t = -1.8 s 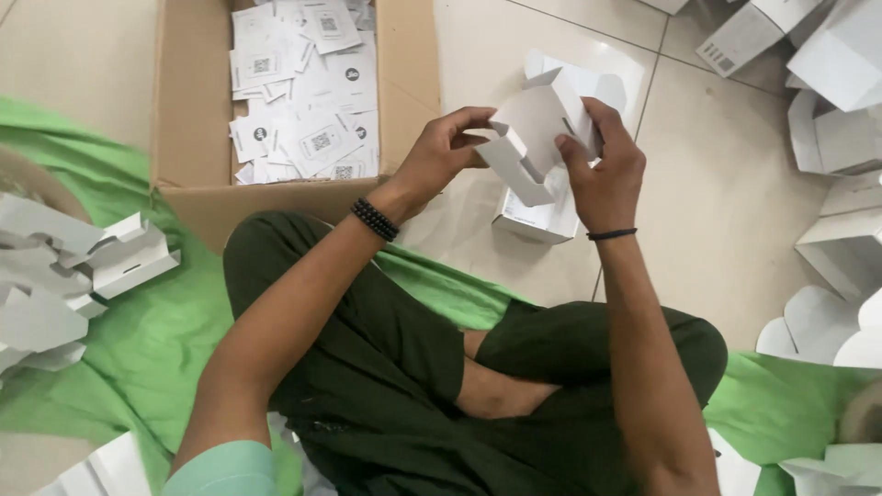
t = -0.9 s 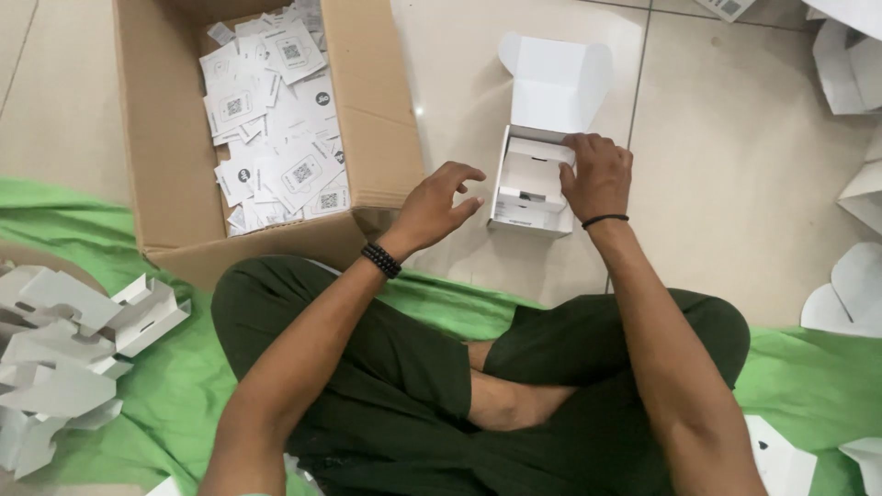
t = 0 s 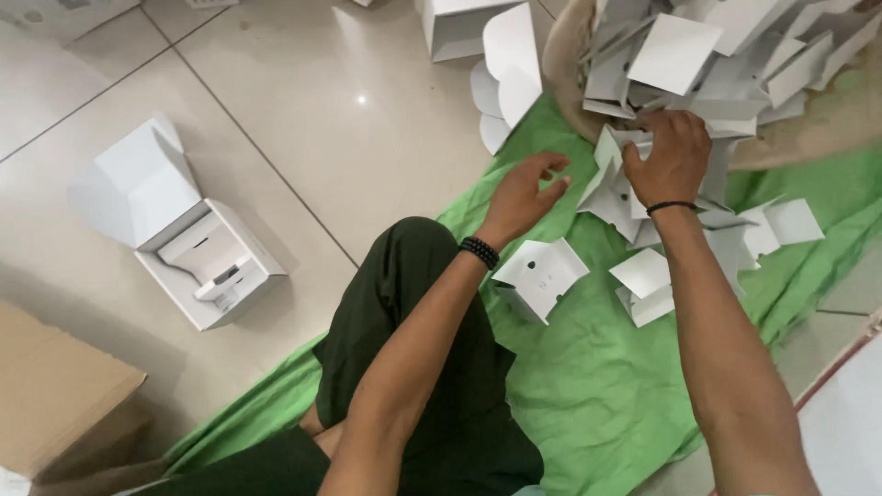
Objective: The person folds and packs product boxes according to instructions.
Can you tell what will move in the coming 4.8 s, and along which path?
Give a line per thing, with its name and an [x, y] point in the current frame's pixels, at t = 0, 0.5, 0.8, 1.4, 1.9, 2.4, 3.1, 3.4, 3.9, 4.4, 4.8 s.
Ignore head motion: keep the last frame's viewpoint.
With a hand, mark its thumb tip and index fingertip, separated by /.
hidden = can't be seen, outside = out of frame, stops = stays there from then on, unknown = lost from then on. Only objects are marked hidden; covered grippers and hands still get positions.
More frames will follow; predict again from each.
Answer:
white product box with hinged lid: [200, 251] [200, 251] [200, 251] [200, 251] [200, 251] [203, 241] [198, 250] [204, 243] [161, 256] [191, 266] [225, 258]
white folded cardboard insert with hole: [645, 154] [690, 177] [612, 180] [63, 304] [127, 270] [156, 260] [156, 265] [154, 268] [154, 268] hidden hidden
left hand: [567, 183]/[563, 160] [561, 191]/[553, 178] [540, 185]/[528, 141] [202, 284]/[138, 195] [201, 281]/[144, 232] [217, 288]/[161, 239] [193, 279]/[152, 252] [105, 220]/[101, 222] outside/[59, 212] [25, 288]/[119, 244] [206, 281]/[168, 263]
right hand: [633, 142]/[643, 129] [672, 175]/[705, 148] [603, 185]/[627, 112] [230, 289]/[154, 187] [209, 206]/[205, 200] [235, 237]/[205, 193] [268, 265]/[236, 206] [172, 161]/[198, 152] [125, 115]/[133, 146] [193, 166]/[188, 188] [247, 253]/[249, 205]

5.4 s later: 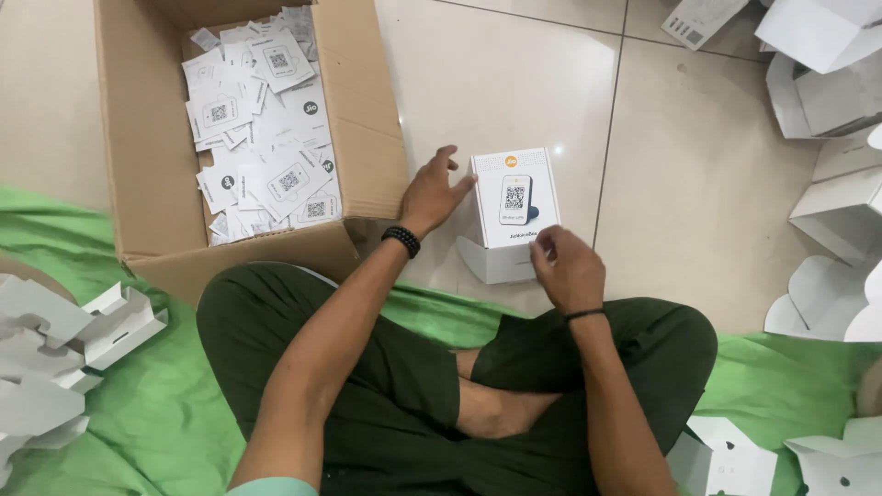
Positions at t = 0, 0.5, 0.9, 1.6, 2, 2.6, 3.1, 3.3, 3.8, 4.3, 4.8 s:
white product box with hinged lid: [513, 214] outside hidden hidden hidden hidden hidden hidden hidden hidden hidden
white product box with hinged lid: [834, 30] [834, 30] [834, 30] [834, 30] [801, 41] [742, 60] [589, 219] [476, 233] [441, 222] [501, 209] [484, 205]
left hand: [475, 182]/[453, 154] [410, 131]/[383, 107] [417, 133]/[393, 109] [589, 134]/[580, 109] [689, 94]/[680, 82] [627, 97]/[628, 104] [470, 87]/[476, 75] [502, 73]/[506, 65] [433, 188]/[437, 160] [476, 228]/[477, 204] [423, 152]/[440, 148]
right hand: [532, 246]/[543, 240] [428, 123]/[421, 71] [429, 111]/[421, 73] [694, 145]/[705, 141] [726, 137]/[730, 132] [775, 152]/[782, 145] [582, 175]/[607, 136] [519, 231]/[537, 175] [462, 243]/[485, 217] [530, 214]/[545, 187] [507, 195]/[520, 168]

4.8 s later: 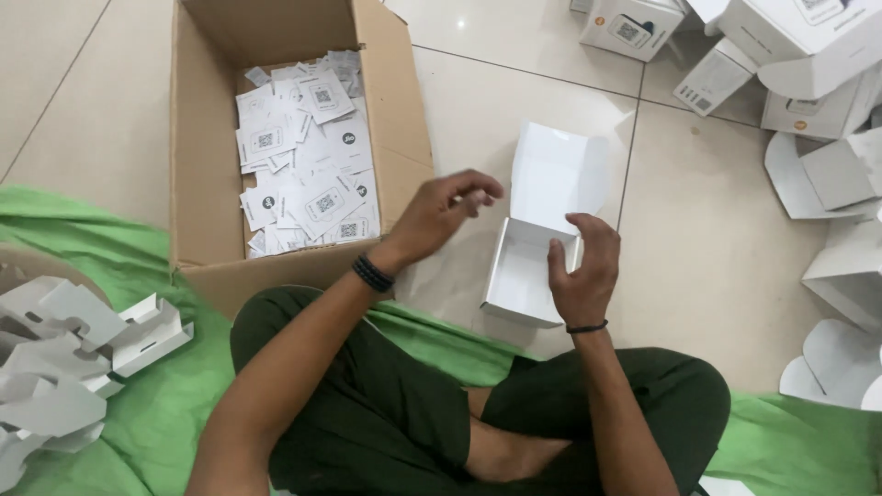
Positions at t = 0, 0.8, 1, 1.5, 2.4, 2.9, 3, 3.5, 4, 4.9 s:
white product box with hinged lid: [537, 251] [542, 232] stops
left hand: [484, 196]/[499, 194] [339, 192]/[330, 175] [340, 200]/[335, 194] [343, 197]/[345, 196] [302, 195]/[304, 183] [292, 169]/[297, 168] [290, 148]/[286, 145] [307, 150]/[312, 129] [322, 165]/[328, 161] [301, 94]/[282, 90]
right hand: [556, 243]/[572, 219] [341, 187]/[344, 177] [336, 189]/[342, 176] [338, 180]/[342, 175] [343, 159]/[353, 141] [347, 157]/[355, 142] [350, 153]/[358, 130] [343, 147]/[360, 117] [348, 135]/[364, 125] [349, 152]/[356, 145]

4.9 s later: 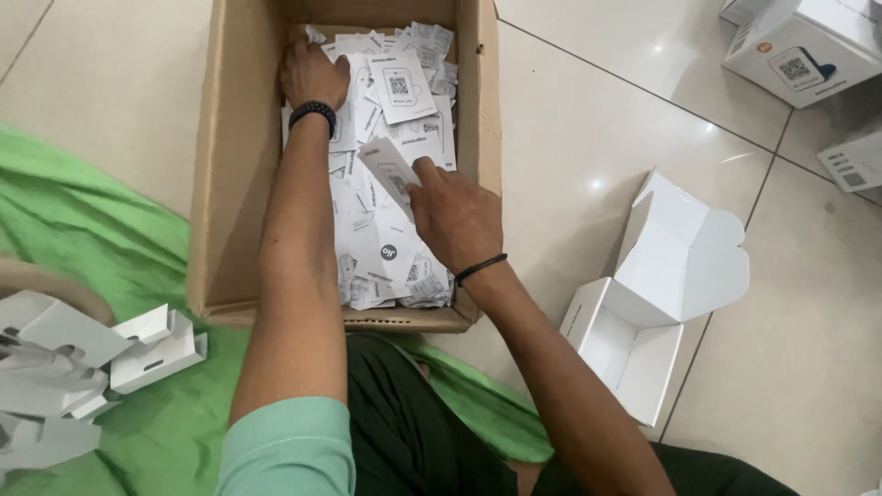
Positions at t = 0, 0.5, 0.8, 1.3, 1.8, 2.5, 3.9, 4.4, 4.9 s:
white product box with hinged lid: [637, 328] [637, 328] [637, 328] [637, 328] [637, 328] [623, 347] [624, 365] stops
white QR code leaflets: [394, 176] [387, 149] [553, 208] [643, 344] [597, 353] [603, 377] [593, 403] stops
small white sachet: [314, 37] [320, 87] [480, 191] [646, 348] hidden hidden hidden hidden hidden
white slotted cardboard insert: [156, 350] [156, 350] [156, 350] [156, 350] [156, 350] [156, 350] [156, 350] [134, 344] [156, 339]
left hand: [344, 59]/[320, 46] [329, 98]/[323, 81] [492, 204]/[492, 184] [650, 355]/[654, 347] [580, 328]/[573, 301] [583, 332]/[576, 310] outside [92, 419]/[81, 415] [153, 417]/[132, 402]
right hand: [410, 190]/[421, 181] [405, 159]/[419, 144] [562, 221]/[567, 228] [652, 354]/[655, 330] [606, 362]/[645, 335] [609, 396]/[644, 360] outside [122, 432]/[94, 415] [164, 406]/[130, 390]

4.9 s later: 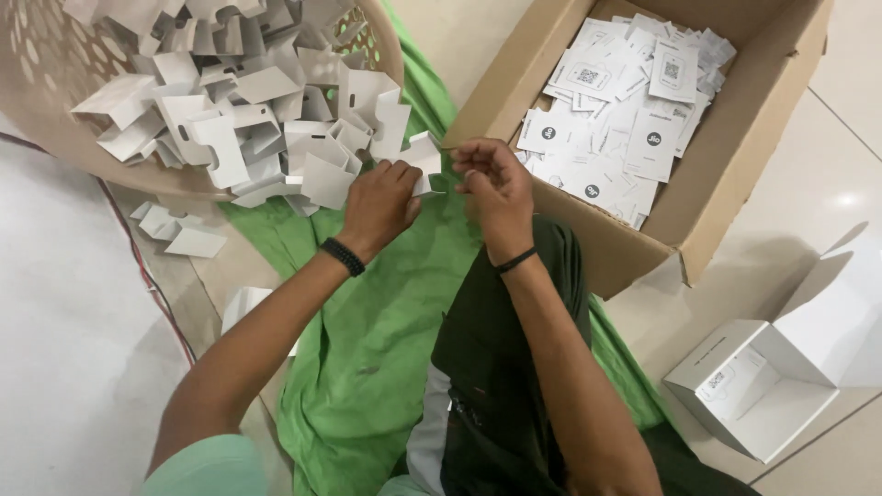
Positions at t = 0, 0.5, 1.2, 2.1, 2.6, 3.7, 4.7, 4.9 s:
white slotted cardboard insert: [418, 165] [662, 181] [812, 378] [798, 399] [826, 429] [826, 429] hidden hidden
white folded cardboard insert with hole: outside outside outside outside outside outside [810, 384] [799, 373]
left hand: [416, 201]/[415, 182] [620, 241]/[648, 227] [804, 360]/[851, 336] [824, 408]/[858, 408] outside outside [714, 368]/[763, 318] [711, 367]/[768, 315]
right hand: [473, 173]/[464, 151] [800, 241]/[785, 205] [787, 407]/[880, 421] [795, 441]/[864, 439] outside outside [806, 378]/[816, 377] [770, 379]/[793, 363]

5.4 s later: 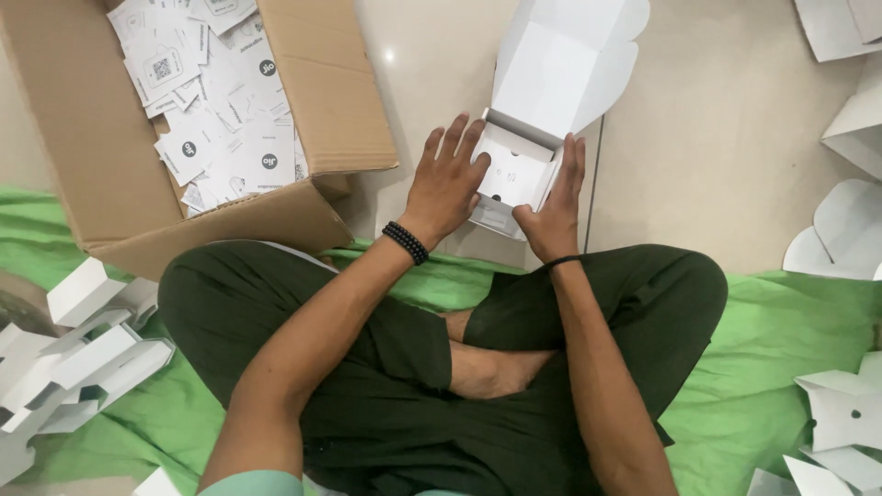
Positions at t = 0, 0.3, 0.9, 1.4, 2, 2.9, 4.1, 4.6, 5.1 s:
white product box with hinged lid: [524, 158] [502, 159] [501, 156] [501, 130] [509, 148] [507, 170] [495, 158] [474, 13] hidden
white folded cardboard insert with hole: [513, 172] [504, 159] [491, 155] [491, 155] hidden hidden hidden hidden hidden
left hand: [475, 193]/[479, 163] [469, 180]/[482, 129] [448, 58]/[446, 48] [416, 64]/[456, 57] [451, 81]/[473, 91] [477, 141]/[456, 103] [461, 105]/[419, 57] [374, 51]/[330, 34] [392, 61]/[354, 30]
right hand: [522, 203]/[573, 134] [519, 221]/[546, 144] [605, 55]/[581, 54] [653, 66]/[593, 41] [609, 105]/[565, 95] [543, 154]/[564, 116] [487, 234]/[495, 213] [475, 86]/[499, 69] [418, 35]/outside

